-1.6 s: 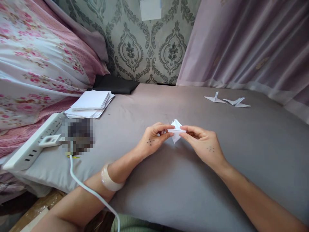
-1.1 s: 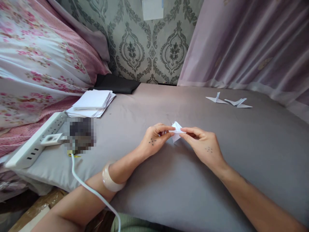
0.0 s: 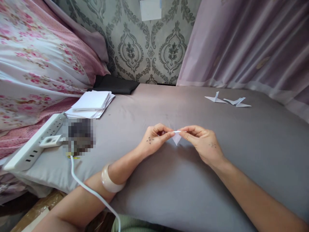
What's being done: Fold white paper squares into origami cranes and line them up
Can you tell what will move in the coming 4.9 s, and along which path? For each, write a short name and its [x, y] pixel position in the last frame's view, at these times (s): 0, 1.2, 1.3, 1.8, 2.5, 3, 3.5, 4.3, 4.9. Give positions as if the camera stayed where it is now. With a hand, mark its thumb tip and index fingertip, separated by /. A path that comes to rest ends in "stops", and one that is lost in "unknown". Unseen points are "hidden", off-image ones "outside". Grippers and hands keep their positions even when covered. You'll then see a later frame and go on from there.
white origami crane: [177, 136] [184, 135] [184, 134] [184, 127] [181, 130] [179, 129] [172, 129] [175, 131] [173, 130]
left hand: [175, 133]/[173, 136] [181, 126]/[171, 136] [182, 125]/[173, 137] [185, 121]/[177, 132] [173, 126]/[173, 123] [173, 134]/[177, 127] [169, 131]/[171, 130] [170, 133]/[175, 133] [171, 136]/[174, 133]
right hand: [180, 131]/[180, 132] [176, 122]/[178, 126] [178, 123]/[180, 127] [187, 120]/[182, 128] [181, 132]/[181, 131] [178, 136]/[178, 125] [180, 130]/[179, 126] [180, 133]/[179, 132] [177, 134]/[175, 134]

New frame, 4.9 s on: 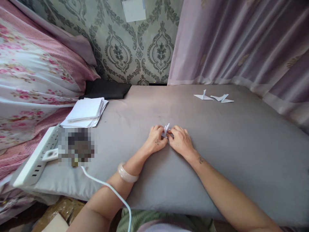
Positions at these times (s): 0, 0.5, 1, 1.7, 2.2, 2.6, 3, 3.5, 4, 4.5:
left hand: [164, 137]/[167, 134] [162, 132]/[163, 134] [163, 129]/[163, 121] [151, 126]/[153, 120] [168, 125]/[167, 125] [167, 125]/[167, 125] [166, 126]/[169, 126] [167, 126]/[169, 125] [169, 125]/[170, 125] [170, 126]/[170, 125]
right hand: [169, 135]/[167, 134] [171, 139]/[164, 139] [172, 138]/[165, 139] [178, 132]/[172, 131] [173, 128]/[171, 128] [169, 125]/[169, 125] [168, 125]/[169, 126] [169, 125]/[169, 125] stops

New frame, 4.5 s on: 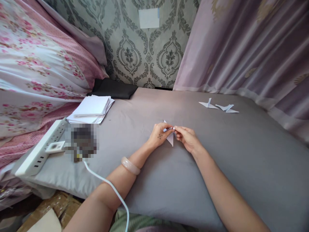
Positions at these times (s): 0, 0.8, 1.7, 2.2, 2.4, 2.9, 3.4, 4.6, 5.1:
left hand: [174, 130]/[174, 129] [174, 129]/[175, 129] [173, 128]/[174, 129] [173, 128]/[174, 128] [173, 128]/[173, 129] [172, 134]/[169, 127] [165, 135]/[165, 135] [160, 132]/[163, 126] [172, 132]/[171, 131]
right hand: [174, 127]/[175, 131] [173, 127]/[176, 131] [178, 130]/[177, 128] [177, 130]/[174, 128] [176, 130]/[174, 130] [182, 130]/[177, 127] [170, 143]/[168, 143] [173, 133]/[172, 135] [174, 135]/[173, 130]

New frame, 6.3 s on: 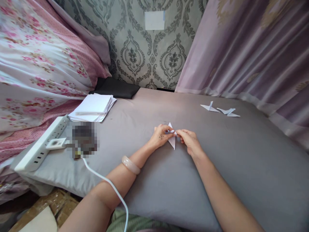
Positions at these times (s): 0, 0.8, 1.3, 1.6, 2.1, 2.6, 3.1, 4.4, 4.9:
white origami crane: [172, 137] [172, 137] [172, 136] [172, 137] [173, 138] [173, 138] [172, 138] [173, 127] [174, 128]
left hand: [175, 134]/[174, 133] [175, 135]/[174, 133] [175, 132]/[174, 132] [175, 133]/[174, 133] [176, 134]/[176, 133] [176, 134]/[176, 133] [174, 132]/[173, 132] [167, 126]/[168, 126] [165, 129]/[168, 128]
right hand: [176, 132]/[177, 135] [175, 131]/[178, 133] [174, 132]/[175, 134] [174, 132]/[175, 134] [176, 134]/[177, 135] [177, 134]/[179, 135] [177, 133]/[176, 129] [172, 134]/[173, 133] [173, 134]/[173, 133]

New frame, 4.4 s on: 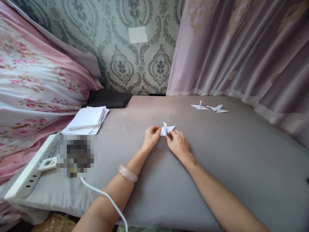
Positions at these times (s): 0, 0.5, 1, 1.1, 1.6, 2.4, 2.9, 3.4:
white origami crane: [166, 130] [167, 131] [166, 131] [166, 130] [185, 108] [187, 103] [188, 105] [188, 105]
left hand: [161, 129]/[162, 129] [160, 132]/[162, 132] [158, 136]/[165, 131] [158, 136]/[165, 131] [157, 132]/[160, 129] [158, 132]/[160, 130] [158, 135]/[161, 133] [154, 159]/[158, 154]
right hand: [167, 136]/[168, 136] [168, 136]/[167, 136] [167, 135]/[167, 136] [167, 134]/[166, 135] [183, 111]/[186, 111] [183, 107]/[186, 106] [182, 123]/[183, 121] unknown

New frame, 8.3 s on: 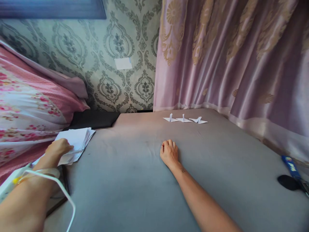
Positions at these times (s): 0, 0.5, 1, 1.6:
white paper square: [70, 141] [69, 140] [58, 144] [132, 138]
left hand: [71, 148]/[68, 149] [74, 141]/[68, 138] [70, 141]/[64, 139] [134, 143]/[137, 139]
right hand: [163, 147]/[163, 146] [163, 146]/[164, 145] [162, 146]/[163, 145] [161, 140]/[159, 144]

